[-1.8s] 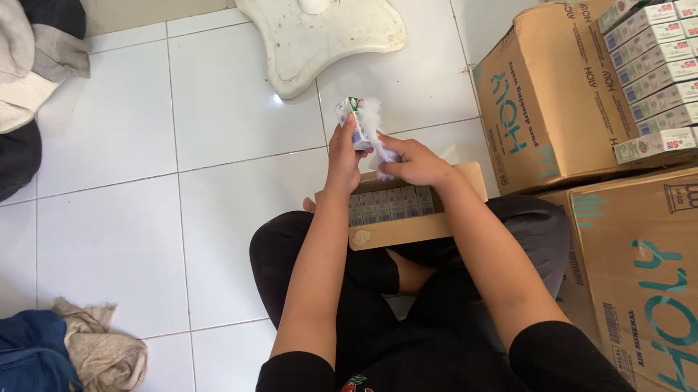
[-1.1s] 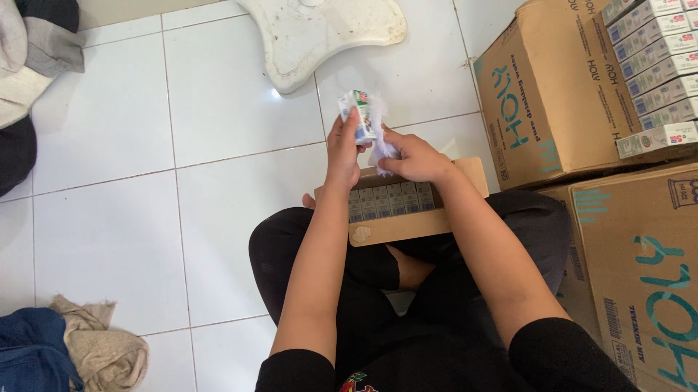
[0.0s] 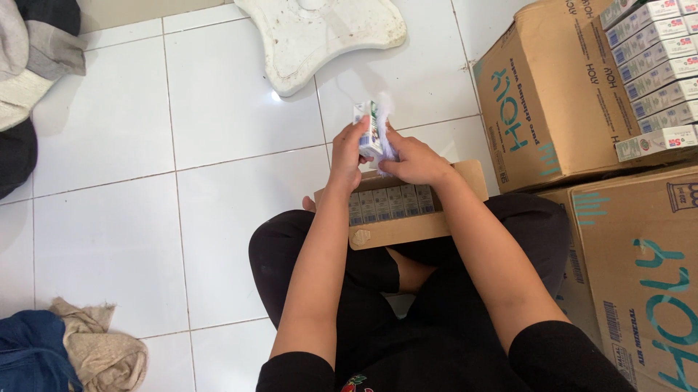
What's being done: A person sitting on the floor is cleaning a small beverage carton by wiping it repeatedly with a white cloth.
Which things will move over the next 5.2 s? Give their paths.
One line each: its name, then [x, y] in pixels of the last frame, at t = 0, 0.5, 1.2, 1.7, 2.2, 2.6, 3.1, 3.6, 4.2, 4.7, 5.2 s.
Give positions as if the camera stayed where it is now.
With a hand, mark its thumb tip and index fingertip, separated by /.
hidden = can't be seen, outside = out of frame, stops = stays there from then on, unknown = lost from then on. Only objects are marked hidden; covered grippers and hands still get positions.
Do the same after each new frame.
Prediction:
small white and green beverage carton: [368, 128] [370, 133] [372, 129] [367, 129] [374, 132] [367, 138] [375, 134] [380, 141] [365, 132] [373, 134] [378, 140]
white cloth: [385, 131] [383, 127] [391, 136] [401, 121] [404, 136] [404, 141] [404, 138] [409, 139] [397, 142] [406, 135] [404, 139]
left hand: [367, 116]/[371, 127] [368, 120]/[374, 132] [375, 120]/[367, 114] [375, 131]/[354, 111] [376, 132]/[371, 125] [352, 118]/[363, 123] [378, 130]/[370, 121] [384, 144]/[371, 120] [378, 143]/[360, 113] [376, 137]/[360, 114] [381, 139]/[363, 115]
right hand: [380, 169]/[376, 132] [382, 167]/[378, 124] [385, 150]/[380, 116] [396, 123]/[401, 124] [397, 121]/[395, 121] [395, 126]/[392, 122] [400, 128]/[397, 118] [402, 131]/[398, 119] [402, 138]/[395, 130] [404, 125]/[401, 116] [402, 131]/[396, 123]

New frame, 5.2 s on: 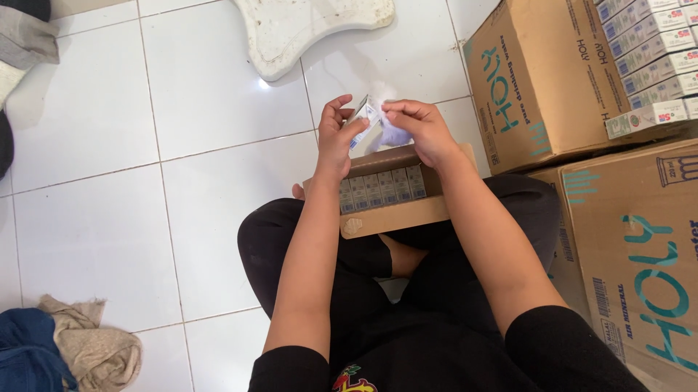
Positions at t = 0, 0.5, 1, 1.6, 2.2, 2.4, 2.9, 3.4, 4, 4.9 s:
small white and green beverage carton: [365, 124] [364, 118] [367, 117] [370, 123] [371, 126] [376, 127] [376, 125] [380, 113] [383, 117] [387, 118]
white cloth: [392, 122] [389, 124] [388, 118] [387, 122] [391, 123] [395, 120] [396, 120] [403, 118] stops
left hand: [368, 123]/[349, 98] [373, 117]/[352, 95] [385, 124]/[360, 97] [388, 130]/[367, 96] [385, 133]/[362, 95] [390, 137]/[368, 97] [394, 137]/[379, 104] [375, 120]/[369, 100] [385, 128]/[373, 104] [377, 134]/[373, 106]
right hand: [390, 113]/[383, 106] [387, 108]/[385, 102] [379, 111]/[387, 109] [386, 103]/[378, 112] [386, 108]/[379, 121] [393, 100]/[386, 118] [381, 103]/[376, 108] [403, 89]/[391, 94] [391, 91]/[387, 92] [411, 85]/[407, 107]

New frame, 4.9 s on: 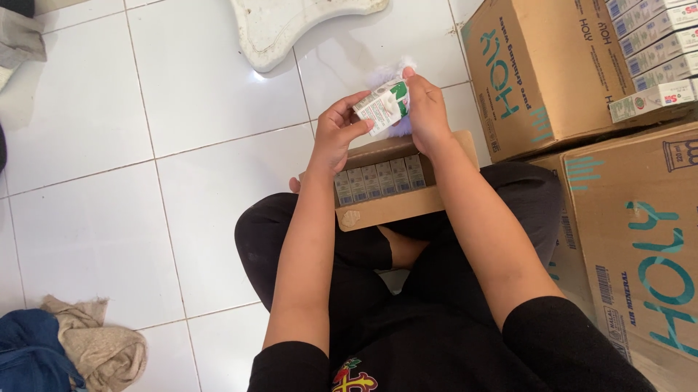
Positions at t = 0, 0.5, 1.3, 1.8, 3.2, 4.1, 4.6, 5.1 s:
small white and green beverage carton: [383, 107] [369, 94] [371, 95] [368, 92] [372, 100] [380, 111] [377, 115] [349, 82]
white cloth: [399, 100] [401, 98] [395, 100] [395, 100] [392, 105] [397, 107] [394, 108] [366, 97]
left hand: [373, 123]/[368, 95] [368, 114]/[351, 85] [372, 119]/[354, 82] [364, 115]/[347, 82] [374, 119]/[365, 90] [366, 100]/[373, 101] [362, 100]/[370, 100] [329, 89]/[332, 74]
right hand: [408, 71]/[403, 94] [408, 89]/[394, 78] [396, 96]/[389, 80] [397, 99]/[389, 85] [379, 99]/[382, 86] [398, 80]/[390, 90] [394, 81]/[384, 94] [354, 48]/[348, 67]

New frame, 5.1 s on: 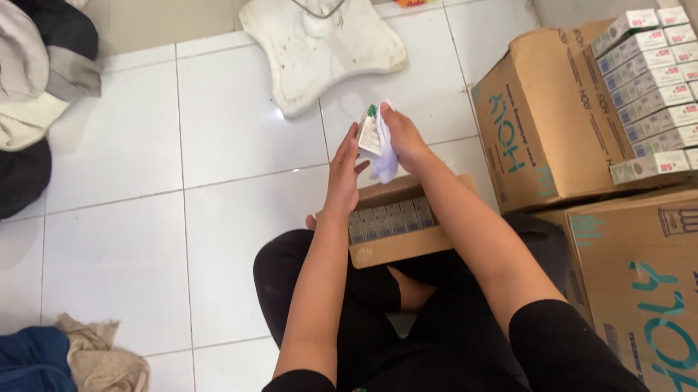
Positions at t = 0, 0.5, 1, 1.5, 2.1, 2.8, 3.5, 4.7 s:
small white and green beverage carton: [371, 132] [371, 155] [369, 152] [366, 149] [358, 151] [369, 154] [352, 152] [359, 155]
white cloth: [385, 145] [387, 150] [396, 150] [396, 139] [373, 146] [377, 146] [371, 165] [378, 166]
left hand: [352, 138]/[355, 124] [358, 131]/[370, 143] [356, 132]/[366, 143] [352, 134]/[359, 138] [352, 137]/[355, 135] [358, 139]/[353, 138] [338, 138]/[350, 143] [346, 141]/[350, 140]
right hand: [377, 103]/[370, 118] [383, 118]/[376, 125] [401, 119]/[394, 121] [401, 119]/[394, 113] [373, 145]/[365, 148] [383, 149]/[370, 150] [379, 169]/[366, 169] [375, 166]/[365, 146]

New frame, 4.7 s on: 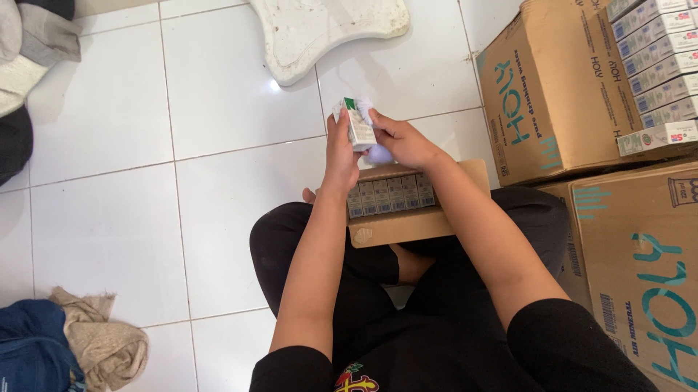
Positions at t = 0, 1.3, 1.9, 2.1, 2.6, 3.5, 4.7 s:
small white and green beverage carton: [357, 124] [380, 137] [376, 133] [369, 132] [372, 132] [371, 132] [366, 130]
white cloth: [376, 136] [407, 128] [389, 115] [383, 126] [386, 123] [384, 122] [379, 124]
left hand: [344, 108]/[347, 108] [372, 122]/[370, 121] [359, 112]/[370, 121] [350, 112]/[363, 123] [353, 110]/[365, 122] [351, 109]/[363, 117] [345, 107]/[361, 103]
right hand: [373, 136]/[363, 115] [413, 130]/[403, 111] [401, 138]/[380, 128] [401, 142]/[379, 135] [396, 139]/[377, 123] stops

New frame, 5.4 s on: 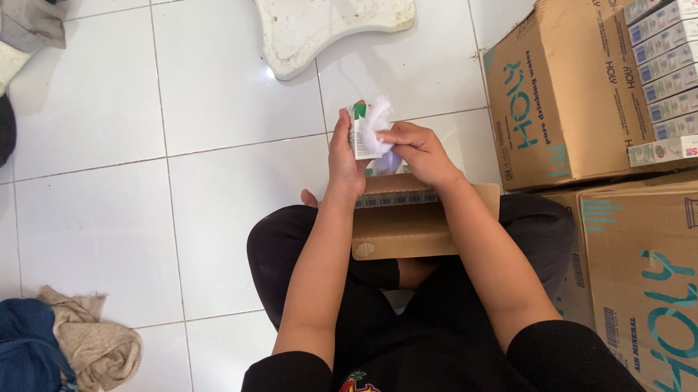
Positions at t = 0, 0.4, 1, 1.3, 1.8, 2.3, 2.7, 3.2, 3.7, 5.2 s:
small white and green beverage carton: [365, 132] [372, 133] [367, 133] [372, 136] [367, 134] [373, 135] [355, 123] [358, 122] stops
white cloth: [380, 133] [388, 121] [374, 151] [386, 128] [391, 135] [383, 132] [371, 140] [377, 136] [391, 147] [386, 150]
left hand: [343, 106]/[359, 108] [352, 106]/[366, 108] [342, 109]/[361, 107] [350, 111]/[365, 109] [346, 111]/[363, 112] [352, 112]/[366, 114] [334, 109]/[353, 107] [352, 121]/[346, 107] [361, 116]/[338, 110] [366, 118]/[343, 107]
right hand: [394, 145]/[375, 135] [388, 136]/[373, 127] [388, 163]/[367, 158] [389, 143]/[374, 130] [406, 144]/[396, 126] [389, 155]/[375, 136] [387, 160]/[368, 147] [385, 157]/[370, 141] [394, 145]/[383, 118] [388, 147]/[376, 129]

